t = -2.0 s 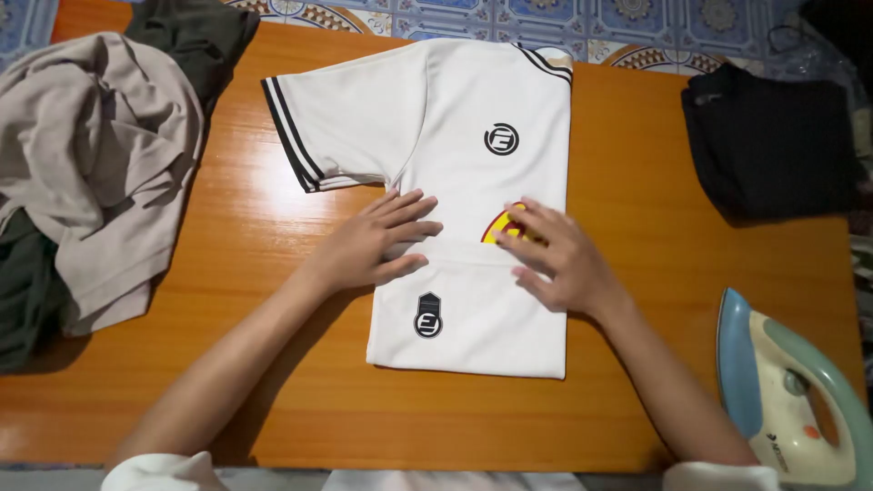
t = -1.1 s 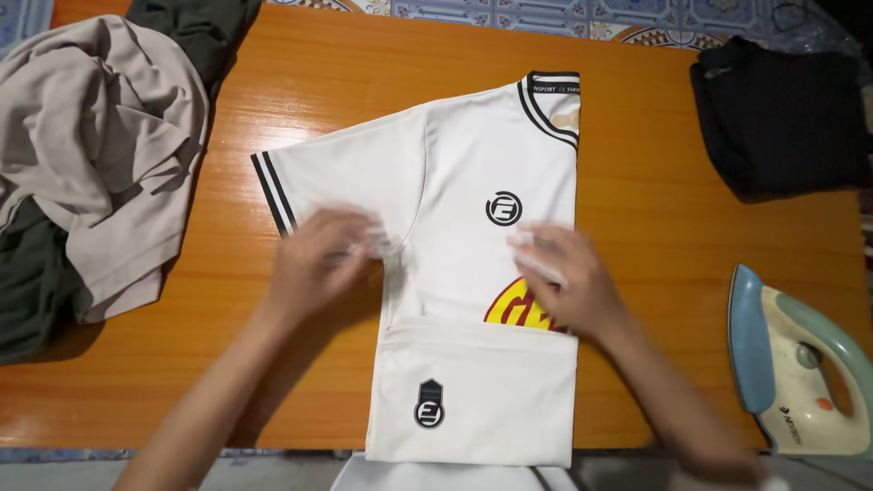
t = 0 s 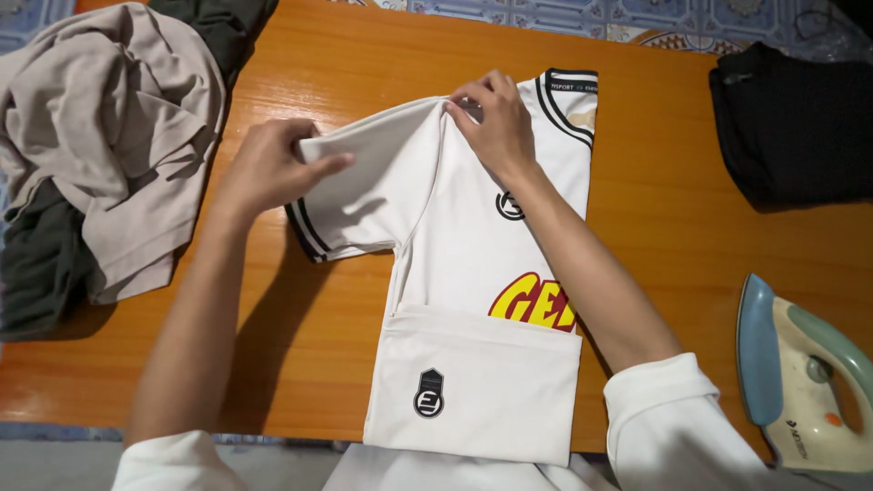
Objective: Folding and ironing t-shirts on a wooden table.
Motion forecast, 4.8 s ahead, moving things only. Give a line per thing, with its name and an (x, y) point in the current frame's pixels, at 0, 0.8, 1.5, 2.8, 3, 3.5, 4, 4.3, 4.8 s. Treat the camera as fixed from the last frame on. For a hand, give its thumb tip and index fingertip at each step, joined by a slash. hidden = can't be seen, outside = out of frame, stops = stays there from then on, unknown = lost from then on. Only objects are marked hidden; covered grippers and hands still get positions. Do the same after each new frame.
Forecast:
white jersey with black trim: (471, 259) (478, 275) (491, 244) (497, 250) (505, 235) (497, 188) (498, 188) (493, 187) (494, 181)
left hand: (349, 166)/(322, 156) (526, 258)/(543, 207) (430, 321)/(426, 293) (395, 386)/(392, 377) (397, 328)/(378, 342) (426, 85)/(417, 90) (424, 88)/(419, 97) (439, 110)/(434, 70) (481, 241)/(488, 189)
right hand: (450, 105)/(455, 105) (484, 108)/(472, 92) (546, 335)/(559, 311) (588, 435)/(572, 428) (628, 382)/(607, 366) (611, 121)/(599, 106) (596, 106)/(592, 98) (585, 110)/(586, 87) (529, 169)/(528, 130)

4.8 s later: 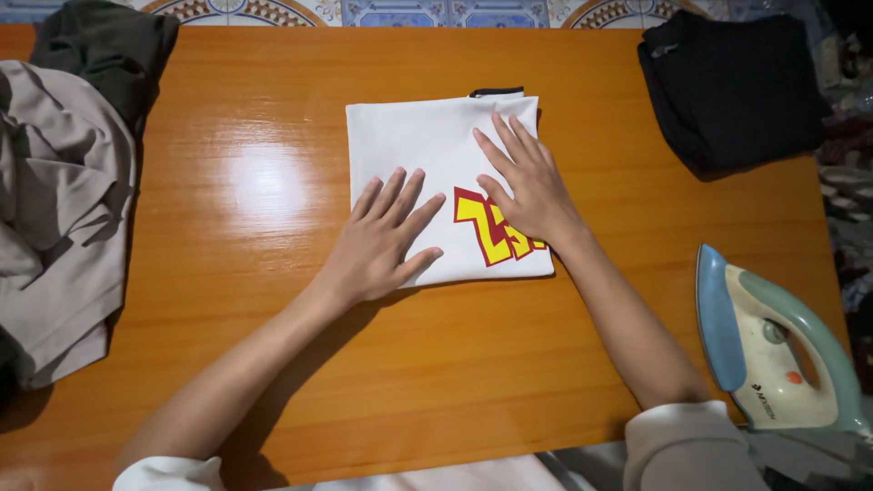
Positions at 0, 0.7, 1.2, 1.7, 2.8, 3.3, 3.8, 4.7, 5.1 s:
white jersey with black trim: (447, 188) (442, 202) (459, 383) (456, 316) (452, 240) (429, 251) (463, 266) (582, 248) (741, 145)
left hand: (442, 251)/(442, 197) (406, 258)/(411, 245) (391, 320)/(388, 313) (403, 199)/(407, 201) (392, 167)/(402, 170) (337, 279)/(330, 214) (372, 257)/(356, 190) (500, 236)/(478, 191) (625, 156)/(603, 102)
right hand: (479, 172)/(473, 133) (481, 265)/(472, 220) (614, 352)/(563, 338) (507, 241)/(508, 232) (532, 296)/(548, 293) (489, 181)/(492, 152) (524, 225)/(536, 191) (614, 213)/(618, 195) (769, 122)/(790, 80)

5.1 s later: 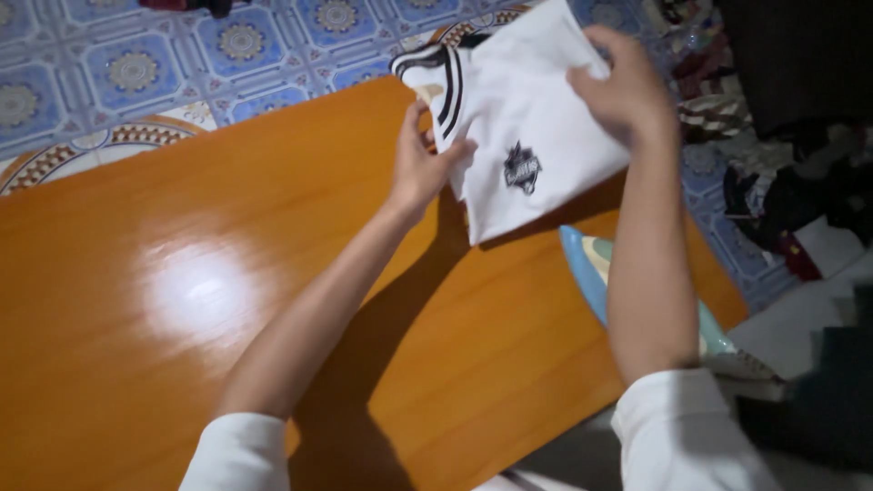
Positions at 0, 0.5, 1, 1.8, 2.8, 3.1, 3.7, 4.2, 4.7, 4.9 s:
white jersey with black trim: (521, 120) (565, 51) (537, 57) (525, 81) (570, 60) stops
pale pink t-shirt: outside outside outside outside outside outside outside (172, 403) (194, 411) (192, 405)
left hand: (469, 147)/(434, 103) (518, 66)/(488, 35) (516, 112)/(471, 42) (515, 151)/(507, 92) (71, 324)/(50, 311) outside (93, 414)/(87, 392) (414, 434)/(423, 387) (235, 347)/(232, 334) (226, 372)/(217, 356)
right hand: (578, 79)/(581, 36) outside (593, 41)/outside (566, 78)/(596, 16) (286, 154)/(271, 136) (19, 390)/outside (143, 333)/(137, 336) (430, 252)/(426, 250) (379, 315)/(368, 298) (423, 273)/(413, 264)

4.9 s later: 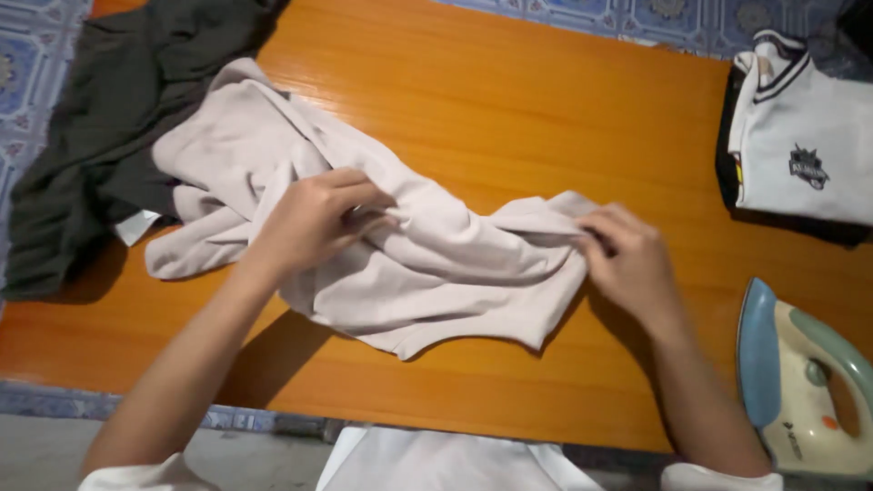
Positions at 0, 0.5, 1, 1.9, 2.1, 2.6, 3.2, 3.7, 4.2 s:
pale pink t-shirt: (368, 232) (406, 226) (438, 216) (449, 182) (443, 193) (449, 184) (450, 192) (439, 201) (392, 190)
left hand: (388, 224)/(388, 208) (370, 311)/(370, 296) (340, 179)/(337, 185) (441, 132)/(464, 62) (431, 78)/(439, 64) (458, 88)/(498, 40) (516, 131)/(512, 136) (484, 146)/(484, 143) (493, 191)/(491, 189)
right hand: (574, 242)/(573, 229) (585, 291)/(559, 265) (679, 288)/(667, 262) (592, 154)/(616, 97) (612, 111)/(613, 110) (606, 114)/(608, 73) (578, 136)/(578, 128) (574, 156)/(586, 120) (476, 229)/(475, 216)

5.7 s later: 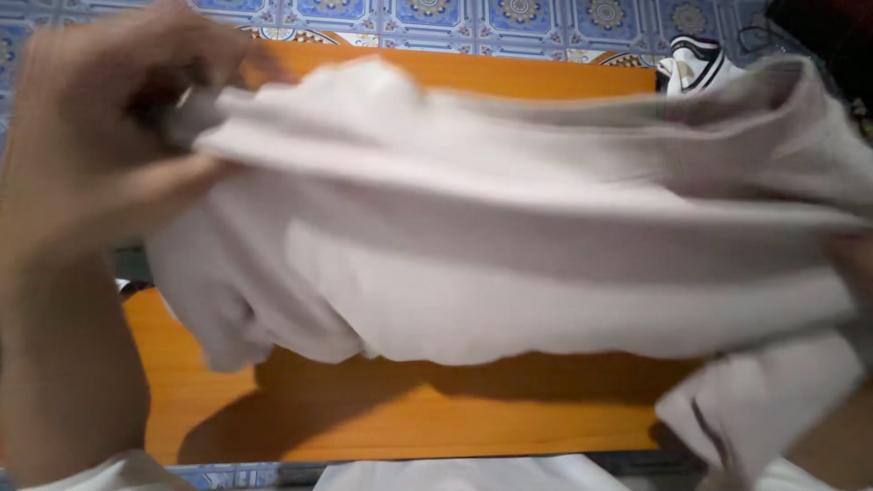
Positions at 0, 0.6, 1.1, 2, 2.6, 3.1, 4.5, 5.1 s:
pale pink t-shirt: (491, 225) (438, 188) (444, 180) (445, 169) (453, 175) (450, 196) (451, 242) (449, 256)
left hand: (244, 165)/(270, 80) (362, 100)/(377, 45) (377, 164)/(372, 104) (359, 280)/(361, 259) (388, 238)/(350, 180) (337, 307)/(337, 299) (312, 204)/(300, 138) (550, 124)/(572, 91)
right hand: (805, 218)/(819, 147) (569, 114)/(564, 75) (539, 138)/(546, 97) (555, 253)/(564, 226) (558, 256)/(570, 240) (599, 279)/(587, 243) (696, 198)/(701, 181) (676, 178)/(682, 165)

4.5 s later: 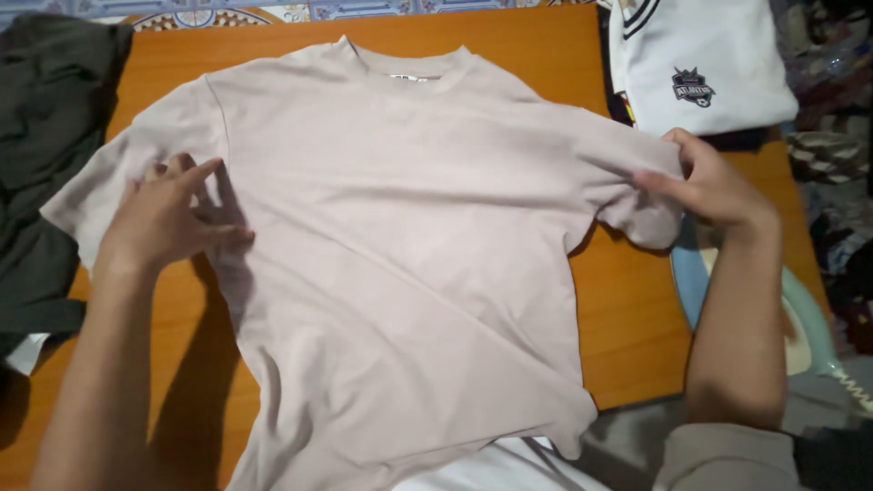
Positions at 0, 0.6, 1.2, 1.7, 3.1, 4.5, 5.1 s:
pale pink t-shirt: (402, 252) (403, 267) (406, 256) (405, 249) (406, 256) (398, 259) (399, 221)
left hand: (243, 231)/(216, 159) (490, 112)/(509, 74) (484, 95)/(492, 60) (497, 46)/(494, 40) (348, 473)/(362, 467) outside/(268, 423) (293, 153)/(264, 109)
right hand: (648, 174)/(651, 155) (625, 156)/(630, 141) (587, 163)/(603, 143) (672, 89)/(681, 86) (510, 415)/(509, 398) (617, 460)/(561, 387) (490, 131)/(493, 90)

